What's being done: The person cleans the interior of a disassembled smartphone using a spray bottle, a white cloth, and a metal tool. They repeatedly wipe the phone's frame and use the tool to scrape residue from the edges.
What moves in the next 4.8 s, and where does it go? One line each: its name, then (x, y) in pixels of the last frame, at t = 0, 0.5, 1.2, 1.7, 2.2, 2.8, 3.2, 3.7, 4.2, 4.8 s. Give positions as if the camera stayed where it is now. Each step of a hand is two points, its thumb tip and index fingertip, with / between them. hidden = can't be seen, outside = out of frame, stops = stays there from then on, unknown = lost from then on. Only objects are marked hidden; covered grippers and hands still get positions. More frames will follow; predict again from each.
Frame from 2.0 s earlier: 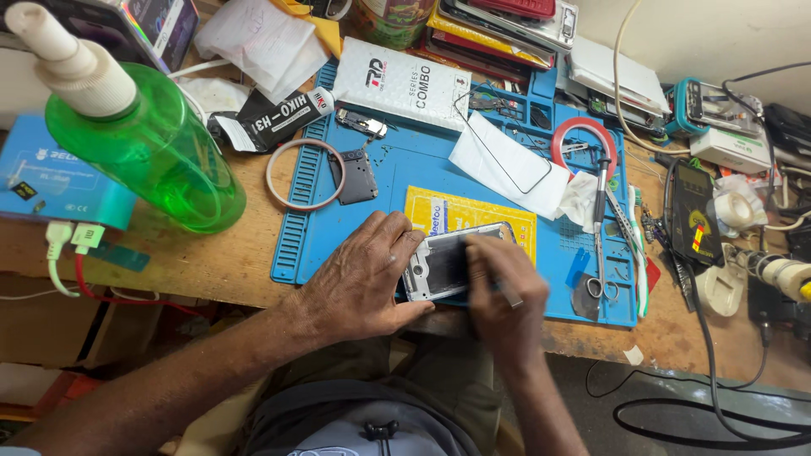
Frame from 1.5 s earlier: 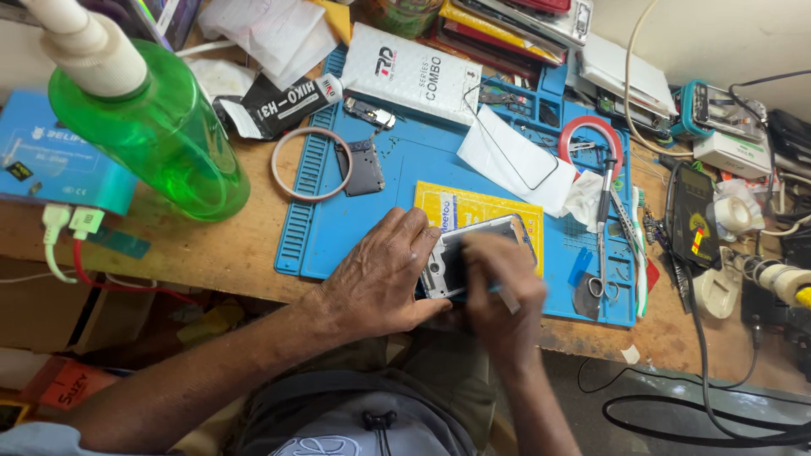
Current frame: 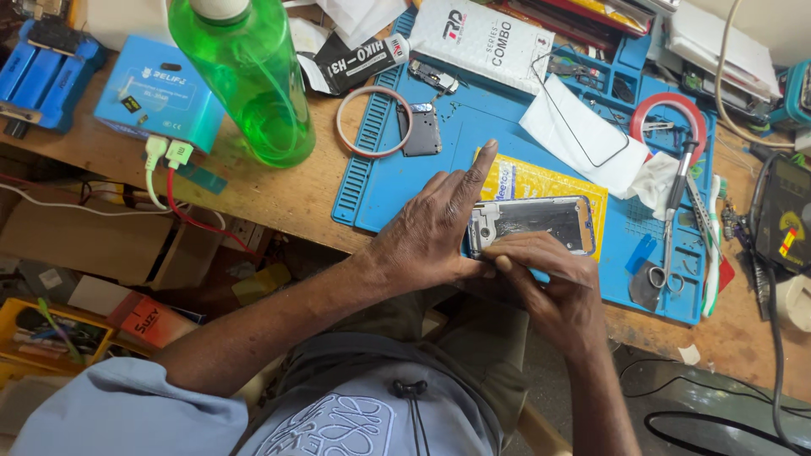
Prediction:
disassembled smartphone: (531, 228) (541, 234) (544, 230) (545, 228) (548, 223) (542, 224) (548, 225) (554, 223) (550, 228) (592, 225)
thin metal scraping tool: (539, 272) (597, 284) (627, 281) (668, 277) (668, 263) (696, 261) (732, 263) (789, 277) (791, 283) outside
small crumpled white cloth: (655, 181) (655, 181) (655, 181) (655, 181) (655, 181) (655, 181) (655, 181) (655, 181) (655, 181) (724, 157)
left hand: (491, 273)/(484, 135) (494, 284)/(503, 172) (486, 273)/(508, 198) (486, 268)/(504, 197) (489, 266)/(508, 191) (485, 263)/(503, 191) (487, 266)/(507, 193) (519, 266)/(545, 183) (523, 256)/(556, 203) (529, 271)/(565, 219)
right hand: (499, 253)/(489, 240) (507, 253)/(499, 244) (533, 262)/(523, 254) (547, 264)/(542, 255) (558, 259)/(552, 251) (579, 255)/(577, 248) (606, 263)/(600, 255) (619, 264)/(617, 253) (671, 266)/(669, 250) (758, 164)/(762, 158)

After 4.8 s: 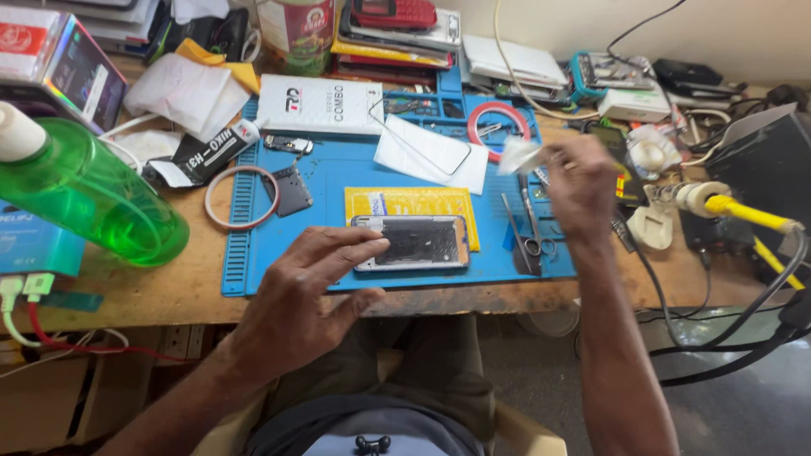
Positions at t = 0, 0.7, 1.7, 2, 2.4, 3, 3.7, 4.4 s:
disassembled smartphone: (409, 242) (408, 256) (408, 256) (408, 256) (408, 256) (419, 236) (404, 219) (402, 218)
small crumpled white cloth: (518, 156) (401, 316) hidden hidden hidden (504, 256) (456, 226) (454, 228)
left hand: (382, 297)/(387, 244) (389, 316)/(394, 307) (123, 175)/outside (151, 177)/(2, 134) (91, 161)/outside (423, 279)/(446, 215) (413, 248)/(430, 213) (412, 249)/(427, 212)
right hand: (541, 153)/(542, 149) (405, 326)/(406, 298) (22, 125)/(33, 113) (34, 124)/(29, 101) outside (517, 253)/(513, 241) (459, 243)/(453, 221) (461, 252)/(452, 218)

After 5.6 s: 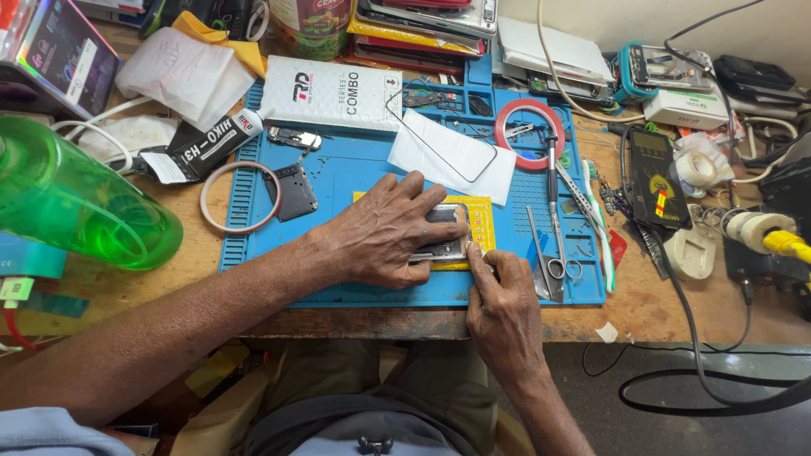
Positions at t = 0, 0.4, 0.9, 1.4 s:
disassembled smartphone: (423, 234) (423, 234) (438, 212) (417, 197)
small crumpled white cloth: (469, 246) (470, 245) (511, 251) (521, 255)
left hand: (422, 268)/(461, 229) (422, 269)/(461, 227) (430, 242)/(467, 198) (415, 157)/(468, 179)
right hand: (477, 282)/(473, 243) (478, 281)/(473, 243) (513, 269)/(513, 242) (528, 272)/(531, 245)

